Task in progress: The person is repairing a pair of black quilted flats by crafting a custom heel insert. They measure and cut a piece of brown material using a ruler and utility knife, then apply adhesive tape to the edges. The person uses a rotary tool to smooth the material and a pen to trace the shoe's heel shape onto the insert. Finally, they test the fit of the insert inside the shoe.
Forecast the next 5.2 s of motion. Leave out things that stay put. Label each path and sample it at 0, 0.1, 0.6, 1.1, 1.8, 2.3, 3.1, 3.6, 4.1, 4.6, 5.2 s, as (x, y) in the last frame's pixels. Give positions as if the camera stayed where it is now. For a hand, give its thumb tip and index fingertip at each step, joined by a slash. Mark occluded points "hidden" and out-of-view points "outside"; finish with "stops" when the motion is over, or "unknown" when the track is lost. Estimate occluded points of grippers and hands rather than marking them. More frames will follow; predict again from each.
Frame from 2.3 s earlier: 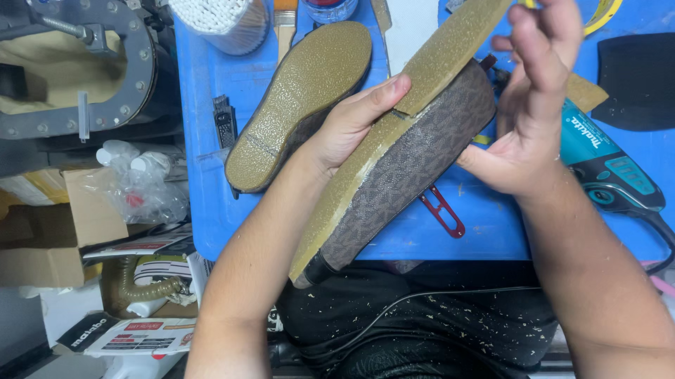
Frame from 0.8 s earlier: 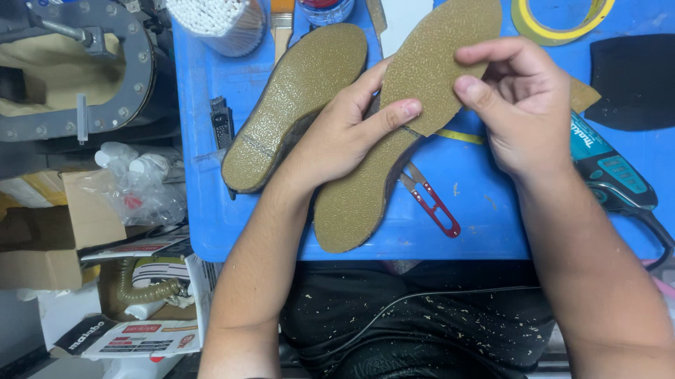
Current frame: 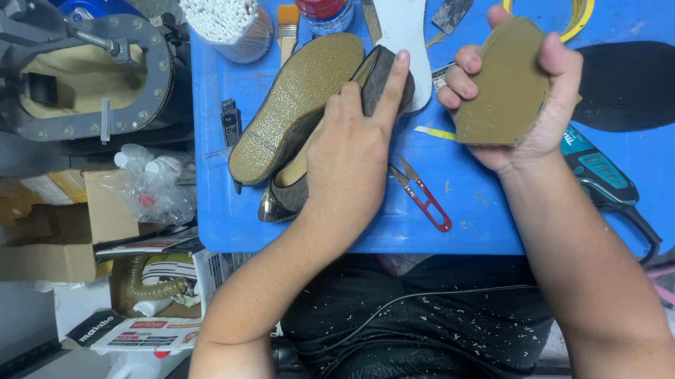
brown flat shoe with gold quilted insole: (316, 147) (319, 152) (314, 159) (300, 180) (297, 172) (293, 178) (327, 157) (339, 167) (287, 176) (300, 192) (300, 192)
tan rubber sole piece: (504, 86) (505, 89) (489, 88) (447, 102) (441, 94) (423, 102) (421, 122) (425, 113) (458, 62) (408, 172) (393, 173)
red thread snips: (421, 196) (421, 196) (421, 196) (421, 196) (421, 196) (421, 196) (421, 196) (421, 196) (421, 196) (432, 202) (443, 210)
left hand: (364, 133)/(400, 51) (371, 140)/(404, 62) (361, 158)/(389, 105) (390, 136)/(379, 100) (352, 166)/(349, 134) (366, 165)/(349, 137) (329, 92)/(337, 111) (377, 99)/(381, 102) (357, 180)/(343, 142) (410, 188)/(407, 157) (424, 211)/(399, 143)
right hand: (560, 44)/(495, 37) (560, 44)/(487, 27) (532, 62)/(485, 0) (468, 77)/(459, 53) (460, 84)/(480, 52) (438, 86)/(449, 56) (441, 134)/(434, 125) (441, 96)/(433, 68) (487, 81)/(494, 77) (416, 246)/(420, 229) (435, 216)/(439, 192)

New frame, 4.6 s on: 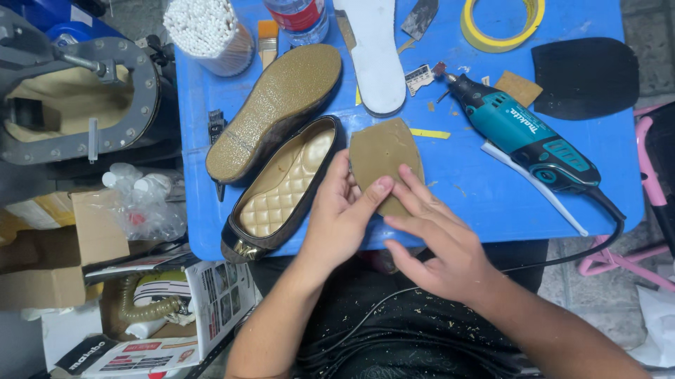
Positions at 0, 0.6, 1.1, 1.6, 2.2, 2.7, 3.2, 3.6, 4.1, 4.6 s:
tan rubber sole piece: (385, 163) (370, 165) (401, 171) (391, 171) (391, 171) (391, 171) (391, 171) (401, 171) (401, 163) (399, 163)
red thread snips: (413, 193) (423, 199) (589, 40) (557, 61) stops
slim yellow craft knife: (427, 133) (427, 133) (427, 133) (427, 133) (413, 143) (429, 135) (415, 144) (423, 146) (419, 137) (404, 127)
left hand: (387, 178)/(383, 150) (402, 197)/(374, 137) (418, 200)/(379, 134) (405, 184)/(421, 183) (394, 340)/(412, 322) (421, 343)/(436, 314) (417, 220)/(402, 183) (418, 197)/(392, 145) (420, 182)/(391, 132) (418, 182)/(391, 132)
right hand: (399, 234)/(401, 216) (417, 205)/(417, 182) (592, 63)/(613, 60) (454, 141)/(457, 133) (432, 146)/(427, 136) (442, 148)/(439, 127) (427, 155)/(431, 143) (434, 152)/(444, 146) (417, 140)/(424, 137) (408, 138)/(418, 135)

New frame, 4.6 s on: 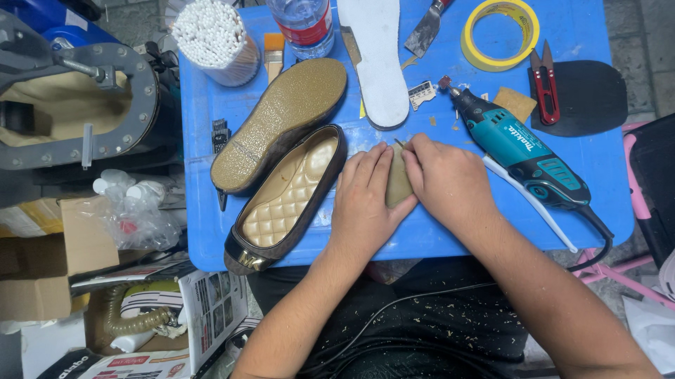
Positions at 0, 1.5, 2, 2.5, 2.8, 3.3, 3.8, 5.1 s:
slim yellow craft knife: (404, 145) (459, 157) (485, 173) (466, 185) (484, 208) (533, 268) outside (460, 163)
clear plastic ruler: hidden hidden hidden (208, 163) (215, 164) (169, 125) (63, 109) (418, 206)
left hand: (414, 197)/(389, 149) (416, 202)/(391, 152) (287, 222)/(284, 220) (212, 174)/(201, 151) (199, 161)/(197, 151) (99, 115)/(103, 113) outside (419, 211)/(403, 154)
right hand: (405, 155)/(415, 153) (464, 162)/(469, 156) (480, 184)/(484, 189) (430, 213)/(454, 189) outside/(543, 374) outside outside (435, 190)/(448, 165)

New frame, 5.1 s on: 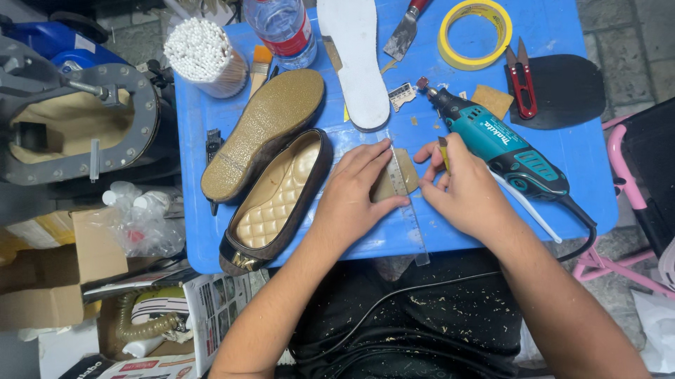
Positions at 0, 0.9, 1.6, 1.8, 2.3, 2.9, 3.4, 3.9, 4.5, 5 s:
slim yellow craft knife: (445, 156) (433, 149) (398, 157) (397, 156) (396, 152) (395, 154) (396, 160) (400, 166) (409, 172) (435, 169)
clear plastic ruler: (406, 200) (409, 199) (408, 208) (410, 211) (412, 214) (410, 214) (410, 214) (409, 211) (408, 203) (407, 193)
right hand: (423, 184)/(434, 159) (432, 158)/(424, 147) (401, 160)/(409, 156) (402, 160)/(409, 158) (400, 160)/(406, 160) (398, 165)/(405, 162) (400, 170)/(405, 168) (403, 178)/(408, 176) (410, 180)/(416, 177) (434, 166)/(433, 163)

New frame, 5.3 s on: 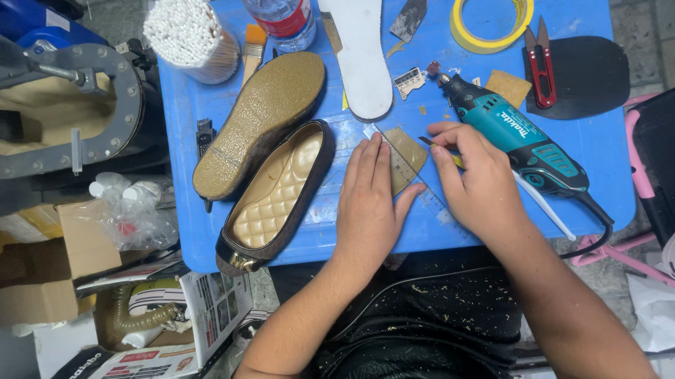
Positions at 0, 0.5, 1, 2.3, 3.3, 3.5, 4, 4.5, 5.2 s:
tan rubber sole piece: (402, 163) (393, 175) (385, 176) (379, 173) stops
slim yellow craft knife: (449, 156) (435, 162) (420, 152) (430, 174) (396, 158) (389, 159) (388, 160) (370, 151) (378, 163)
clear plastic ruler: (416, 183) (404, 194) (390, 199) (390, 191) stops
left hand: (423, 189)/(382, 143) (408, 201)/(381, 145) (395, 205)/(371, 152) (405, 204)/(359, 145) (406, 201)/(359, 150) (403, 202)/(358, 149) (398, 201)/(358, 147) stops
right hand: (436, 153)/(437, 145) (423, 156)/(423, 150) (415, 150)/(413, 147) (421, 173)/(423, 162) (381, 156)/(387, 150) (378, 157)/(384, 152) (376, 156)/(383, 153) (375, 161)/(377, 159) (381, 170)/(381, 164)

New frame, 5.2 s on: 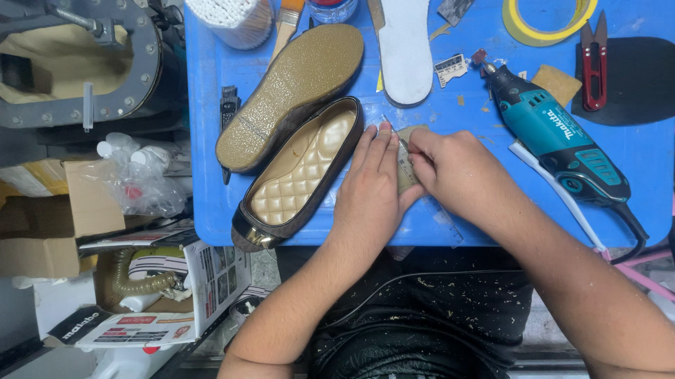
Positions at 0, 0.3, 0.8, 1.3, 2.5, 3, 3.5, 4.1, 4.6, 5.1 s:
slim yellow craft knife: (409, 151) (412, 157) (419, 165) (425, 176) (437, 190) (455, 193) (420, 149) (403, 137) (406, 146) (417, 161)
right hand: (412, 158)/(411, 152) (414, 162)/(415, 157) (419, 172)/(420, 164) (425, 180)/(422, 169) (444, 209)/(442, 197) (457, 206)/(456, 190) (417, 151)/(416, 139) (411, 152)/(406, 140) (413, 157)/(407, 144) (421, 171)/(416, 155)

